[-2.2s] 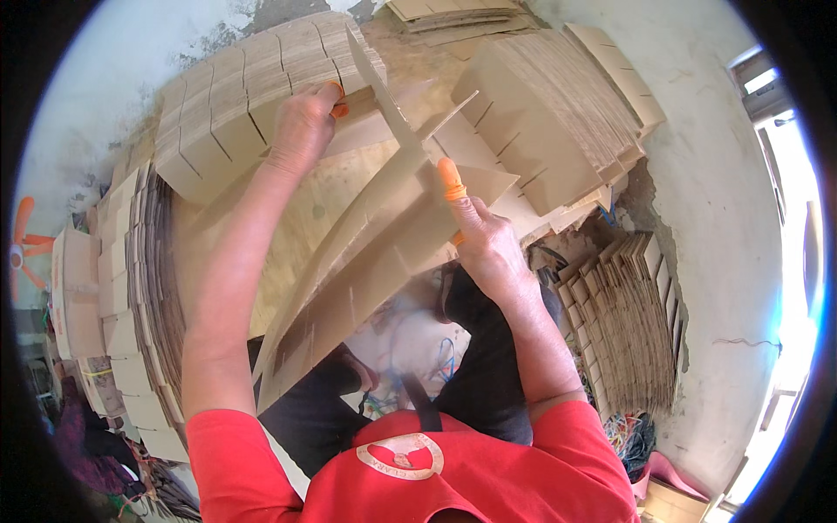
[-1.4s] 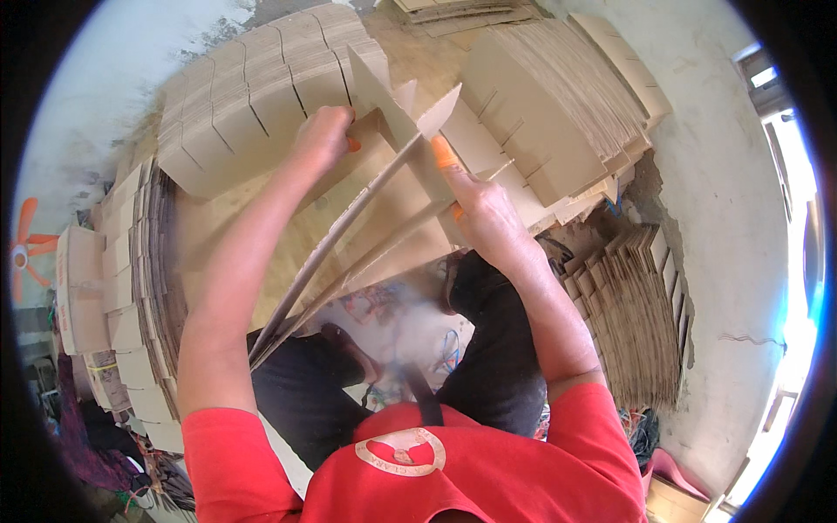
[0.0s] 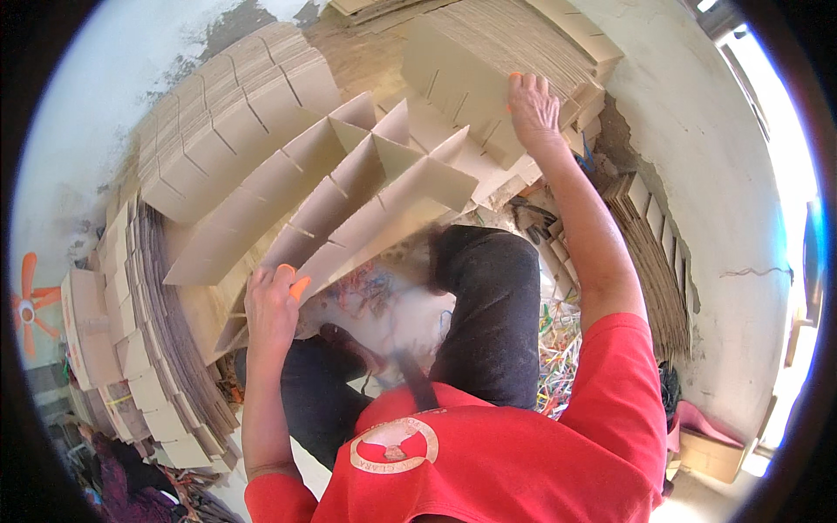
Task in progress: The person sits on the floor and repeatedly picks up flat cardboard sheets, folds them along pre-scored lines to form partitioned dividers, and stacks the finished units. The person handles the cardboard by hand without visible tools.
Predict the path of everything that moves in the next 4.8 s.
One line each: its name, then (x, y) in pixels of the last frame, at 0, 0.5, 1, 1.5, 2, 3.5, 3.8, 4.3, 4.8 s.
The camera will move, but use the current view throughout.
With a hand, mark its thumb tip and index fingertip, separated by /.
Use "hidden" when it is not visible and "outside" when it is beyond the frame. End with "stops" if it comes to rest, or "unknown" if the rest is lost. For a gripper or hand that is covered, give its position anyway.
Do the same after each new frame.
cardboard grid divider: (327, 209) (321, 204) (288, 221) (301, 213) (312, 206) (305, 216) (260, 243) (254, 248) (261, 242)
long slotted cardboard strip: (255, 203) (258, 195) (237, 215) (240, 215) (241, 214) hidden hidden hidden hidden
short slotted cardboard sheet: (464, 85) (474, 76) (350, 137) (339, 170) (342, 183) hidden hidden hidden hidden
bunch of slotted cardboard sheets: hidden hidden hidden hidden hidden (482, 56) (386, 153) (389, 145) (399, 151)
left hand: (303, 286)/(289, 279) (303, 266)/(287, 266) (308, 262)/(298, 263) (312, 257)/(303, 258) (312, 256)/(292, 260) (307, 258)/(286, 229) (306, 260)/(283, 235) (329, 259)/(295, 229) (331, 259)/(288, 229)
right hand: (517, 99)/(517, 83) (525, 52)/(528, 31) (415, 126)/(376, 71) (399, 175)/(358, 165) (412, 183)/(386, 157) (548, 9)/(558, 2) (462, 96)/(474, 97) (500, 80)/(495, 77) (521, 72)/(515, 64)

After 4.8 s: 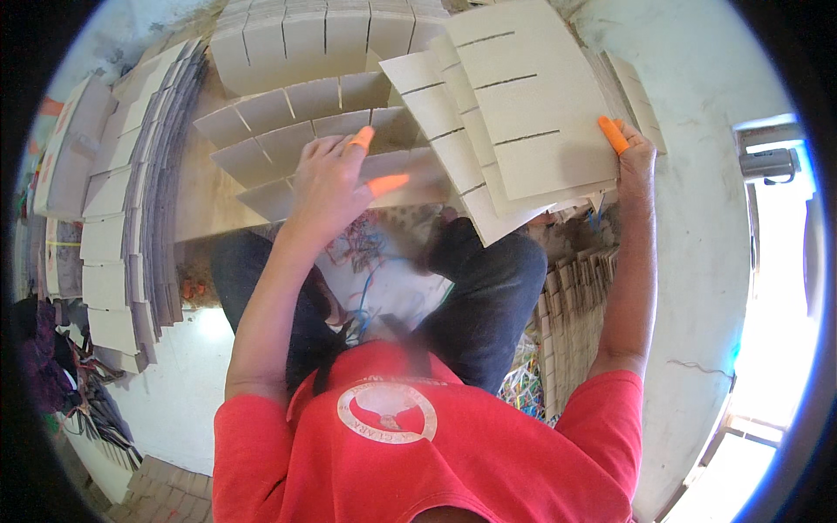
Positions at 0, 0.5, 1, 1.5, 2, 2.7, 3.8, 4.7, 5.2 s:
cardboard grid divider: (333, 131) (331, 139) (319, 138) (321, 139) (315, 137) (346, 139) (285, 143) (336, 131) (341, 137)
bunch of slotted cardboard sheets: (497, 124) (506, 200) (506, 200) (506, 200) (506, 200) (506, 200) (506, 200) (506, 200) (481, 141)
short slotted cardboard sheet: (530, 98) (545, 79) (426, 100) (420, 99) (385, 122) (377, 126) hidden hidden hidden
short slotted cardboard sheet: hidden hidden hidden hidden (445, 98) (467, 100) (353, 106) (326, 121) hidden
left hand: (393, 180)/(367, 134) (360, 173)/(354, 156) (354, 169)/(356, 160) (358, 170)/(359, 160) (358, 167)/(359, 158) (371, 174)/(358, 152) (319, 178)/(320, 168) (338, 185)/(359, 128) (328, 187)/(314, 139)
right hand: (605, 122)/(600, 114) (616, 105)/(623, 83) (495, 103)/(491, 55) (485, 97)/(482, 51) (418, 145)/(411, 129) (527, 107)/(536, 104) (383, 91)/(373, 38) (522, 117)/(543, 98) (537, 107)/(531, 106)

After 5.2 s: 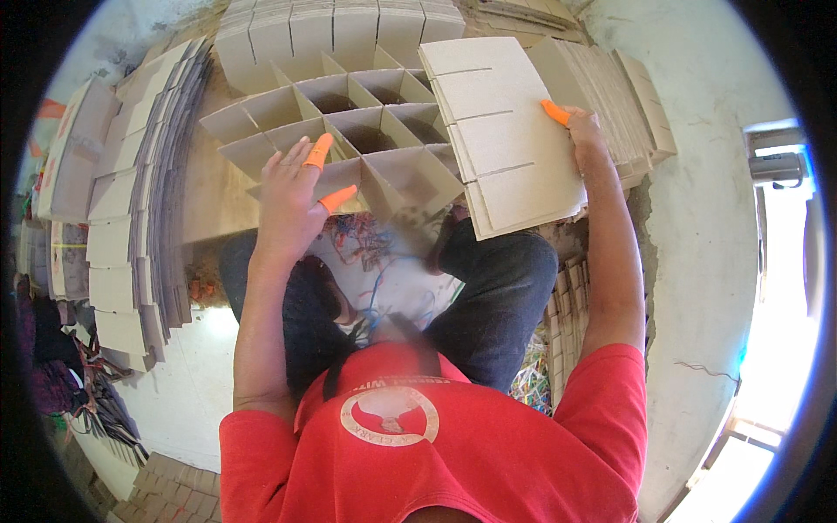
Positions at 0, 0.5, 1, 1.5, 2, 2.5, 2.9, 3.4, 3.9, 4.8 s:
cardboard grid divider: (353, 137) (321, 140) (251, 157) (247, 161) (251, 156) (321, 134) (369, 127) (406, 118) (262, 44) (138, 134)
short slotted cardboard sheet: (507, 131) (515, 77) (329, 115) (311, 130) (295, 138) (291, 148) hidden hidden hidden hidden
short slotted cardboard sheet: hidden (436, 106) (436, 106) (436, 106) (436, 106) (436, 106) (492, 120) (582, 122) (581, 105) (504, 52)
left hand: (340, 188)/(325, 139) (286, 189)/(270, 159) (281, 191)/(282, 182) (288, 185)/(288, 173) (291, 180)/(290, 170) (292, 180)/(288, 165) (317, 156)/(321, 72) (327, 111)/(344, 66) (148, 154)/(142, 118) (359, 49)/(351, 20)
right hand: (551, 107)/(544, 107) (586, 41)/(591, 23) (311, 46)/(314, 11) (280, 82)/(279, 50) (270, 102)/(266, 85) (326, 186)/(318, 175) (505, 90)/(541, 51) (630, 116)/(624, 114) (611, 90)/(619, 94) (518, 82)/(529, 73)

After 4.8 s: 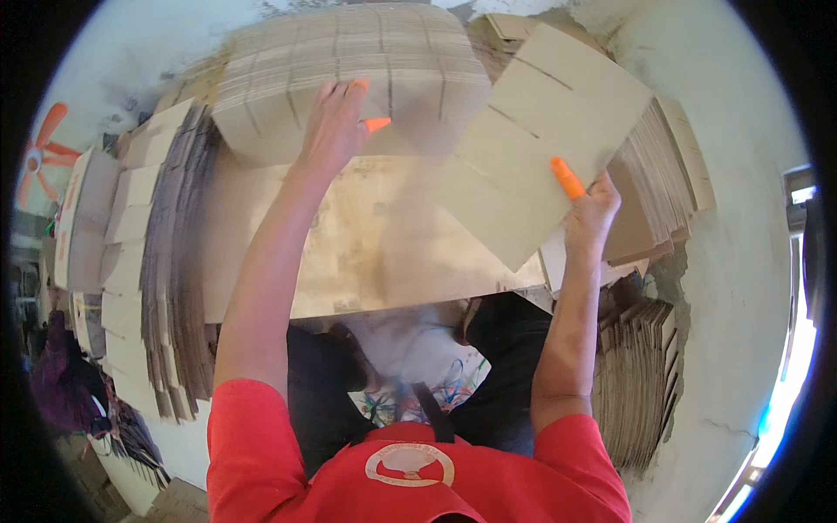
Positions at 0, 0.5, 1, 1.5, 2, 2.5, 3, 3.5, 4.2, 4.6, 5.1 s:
short slotted cardboard sheet: (543, 144) (567, 142) (569, 159) (567, 160) (544, 155) (521, 146) (519, 118) (514, 125) (523, 137) (506, 134) (515, 106)
long slotted cardboard strip: (347, 120) (357, 112) (358, 166) (365, 215) (367, 224) (398, 250) (437, 249) (432, 255) (431, 265) (415, 280) (446, 267)
long slotted cardboard strip: hidden hidden hidden hidden hidden hidden (340, 117) (333, 144) (387, 197) (394, 223) (423, 213)
cardboard grid divider: hidden hidden hidden hidden hidden (464, 224) (462, 224) (458, 235) (453, 243) (449, 246) (453, 218)
left hand: (375, 123)/(362, 88) (395, 80)/(399, 70) (445, 175)/(456, 171) (453, 190)/(462, 180) (450, 207)/(463, 194) (482, 241)/(481, 206) (409, 92)/(406, 68) (410, 111)/(414, 109) (445, 142)/(440, 141) (450, 169)/(443, 168) (404, 95)/(405, 65)
right hand: (557, 165)/(569, 151) (566, 155)/(580, 141) (554, 165)/(567, 152) (534, 191)/(580, 130) (516, 220)/(556, 162) (519, 229)/(540, 177) (525, 238)/(551, 178) (535, 238)/(549, 183) (534, 247)/(539, 194) (521, 252)/(529, 197) (528, 255)/(539, 203)

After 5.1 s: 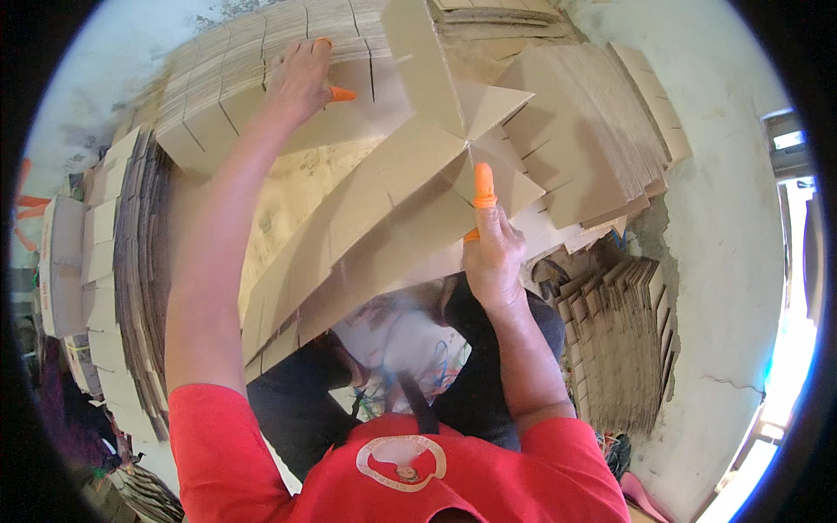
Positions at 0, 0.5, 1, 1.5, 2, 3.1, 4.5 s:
long slotted cardboard strip: (392, 255) (402, 266) (404, 270) (398, 261) (394, 290) (412, 316) hidden
long slotted cardboard strip: (360, 203) (371, 210) (372, 206) (366, 210) (365, 227) (399, 242) hidden
long slotted cardboard strip: (262, 111) (265, 117) (264, 118) (289, 126) (314, 147) (330, 184) hidden
cardboard grid divider: (392, 203) (394, 214) (396, 218) (398, 217) (393, 231) (401, 242) (407, 222)
left hand: (332, 84)/(328, 54) (340, 78)/(336, 62) (336, 68)/(342, 62) (344, 77)/(356, 68) (363, 93)/(376, 82) (384, 412)/(361, 326) (404, 241)/(384, 167)
right hand: (482, 229)/(481, 172) (485, 229)/(485, 171) (489, 232)/(486, 174) (485, 228)/(485, 169) (498, 250)/(500, 199) (509, 247)/(498, 194) (603, 170)/(611, 152)

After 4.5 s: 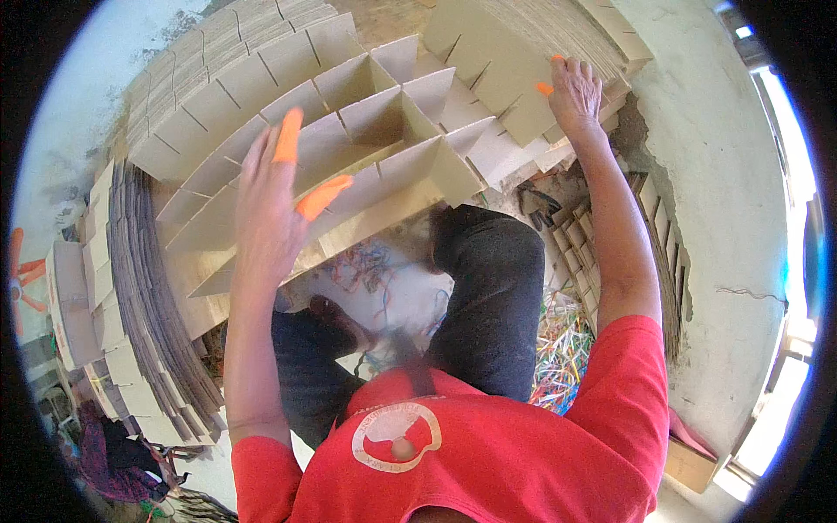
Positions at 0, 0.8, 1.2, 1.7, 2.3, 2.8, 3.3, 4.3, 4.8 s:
cardboard grid divider: (340, 163) (316, 165) (291, 178) (288, 179) (288, 175) (281, 182) (301, 181) (323, 173) (292, 192)
short slotted cardboard sheet: (490, 72) (469, 63) (387, 93) (400, 93) (392, 100) (369, 122) (365, 138) (351, 153) (329, 146)
left hand: (344, 182)/(304, 120) (316, 202)/(303, 202) (327, 208)/(311, 212) (323, 201)/(312, 206) (332, 198)/(311, 203) (333, 197)/(313, 201) (277, 107)/(264, 110) (221, 248)/(206, 229) (260, 253)/(244, 239)
right hand: (552, 81)/(556, 62) (556, 26)/outside (472, 78)/(459, 13) (478, 74)/(469, 12) (475, 89)/(461, 25) (430, 130)/(400, 71) (436, 172)/(395, 130) (555, 69)/(555, 57) (571, 42)/(573, 45)

